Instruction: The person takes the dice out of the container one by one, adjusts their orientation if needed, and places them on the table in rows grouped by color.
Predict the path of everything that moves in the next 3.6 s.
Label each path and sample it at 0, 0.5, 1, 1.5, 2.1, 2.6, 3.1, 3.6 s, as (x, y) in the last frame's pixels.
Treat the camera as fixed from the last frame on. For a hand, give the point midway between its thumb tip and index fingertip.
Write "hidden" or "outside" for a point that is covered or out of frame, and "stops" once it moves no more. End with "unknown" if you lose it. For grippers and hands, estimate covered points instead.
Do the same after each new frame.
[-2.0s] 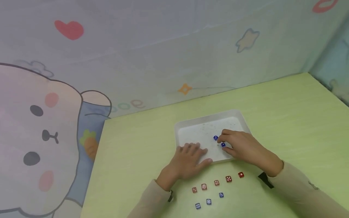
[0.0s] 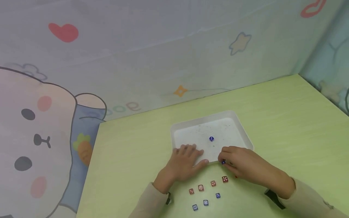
blue die: (223, 162) (226, 180) (228, 189) stops
right hand: (218, 162) (220, 179) (222, 186) (222, 187) (222, 186) (216, 182) (208, 160) unknown

